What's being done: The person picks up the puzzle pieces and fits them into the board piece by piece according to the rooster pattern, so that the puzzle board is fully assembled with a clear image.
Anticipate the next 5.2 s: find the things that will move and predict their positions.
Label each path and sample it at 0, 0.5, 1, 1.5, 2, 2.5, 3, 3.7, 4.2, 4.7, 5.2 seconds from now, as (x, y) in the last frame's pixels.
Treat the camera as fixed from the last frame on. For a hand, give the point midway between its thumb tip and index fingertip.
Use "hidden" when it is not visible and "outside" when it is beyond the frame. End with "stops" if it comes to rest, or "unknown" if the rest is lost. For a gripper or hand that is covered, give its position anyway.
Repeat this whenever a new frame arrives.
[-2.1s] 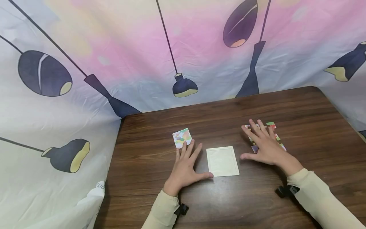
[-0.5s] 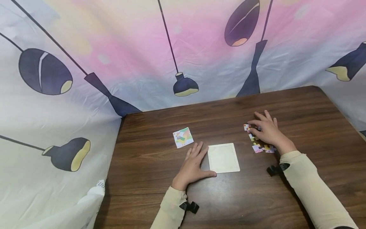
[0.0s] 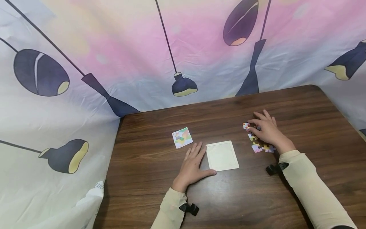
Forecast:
lilac corner puzzle piece with red spot: (246, 126) (244, 126) (239, 130) (225, 144) (218, 149) (214, 151) stops
right hand: (245, 125) (243, 126) (237, 130) (223, 143) (214, 148) (211, 149) (208, 151) (231, 133) (259, 123) stops

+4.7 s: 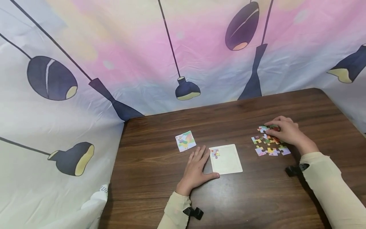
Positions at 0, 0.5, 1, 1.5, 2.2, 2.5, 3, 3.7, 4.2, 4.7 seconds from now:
light blue edge puzzle piece: (264, 129) (263, 129) (263, 127) (263, 127) (256, 129) (253, 131) (248, 134) (239, 139) (230, 147) (225, 149)
right hand: (262, 128) (261, 129) (262, 127) (262, 127) (255, 130) (252, 131) (247, 134) (237, 140) (228, 147) (222, 150)

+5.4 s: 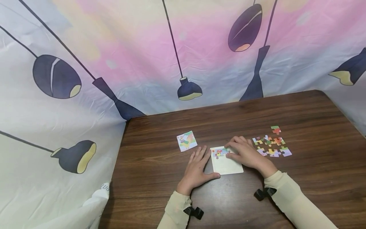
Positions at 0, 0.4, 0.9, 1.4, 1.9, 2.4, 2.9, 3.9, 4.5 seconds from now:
green and red corner puzzle piece: (276, 130) (276, 130) (276, 130) (276, 130) (275, 130) (276, 130) (276, 130) (275, 129) (264, 132)
right hand: (221, 152) (220, 154) (221, 151) (256, 134) (274, 129) (274, 128) (275, 129) (274, 129) (263, 132)

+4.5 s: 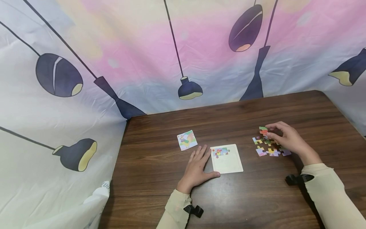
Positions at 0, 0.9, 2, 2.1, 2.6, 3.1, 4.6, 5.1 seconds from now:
green and red corner puzzle piece: (264, 131) (239, 145) (232, 150) stops
lilac, green and yellow edge puzzle piece: (257, 141) (257, 141) (257, 141) (257, 141) (257, 141) (257, 140) (245, 141) (226, 153)
right hand: (263, 132) (237, 144) (229, 150) (228, 151) (227, 150) (253, 138) (242, 142) (224, 152)

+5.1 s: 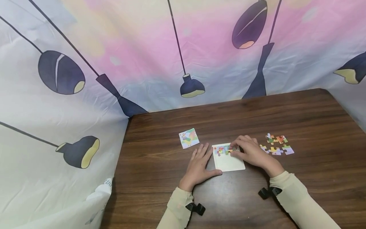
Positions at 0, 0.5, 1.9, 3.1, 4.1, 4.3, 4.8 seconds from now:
lilac, green and yellow edge puzzle piece: (228, 151) (221, 157) stops
right hand: (226, 151) (217, 157) (216, 156) (273, 136) (269, 138) (268, 138) (265, 136)

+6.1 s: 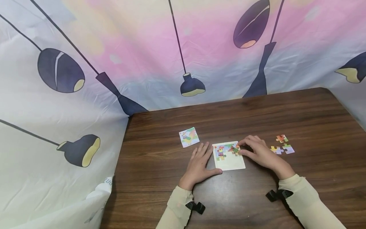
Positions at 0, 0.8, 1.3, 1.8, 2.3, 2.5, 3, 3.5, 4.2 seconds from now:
green multicolored four-tab puzzle piece: (235, 149) (228, 155) stops
right hand: (235, 149) (226, 155) (226, 156) (224, 156) (257, 138) (276, 133) (279, 135) stops

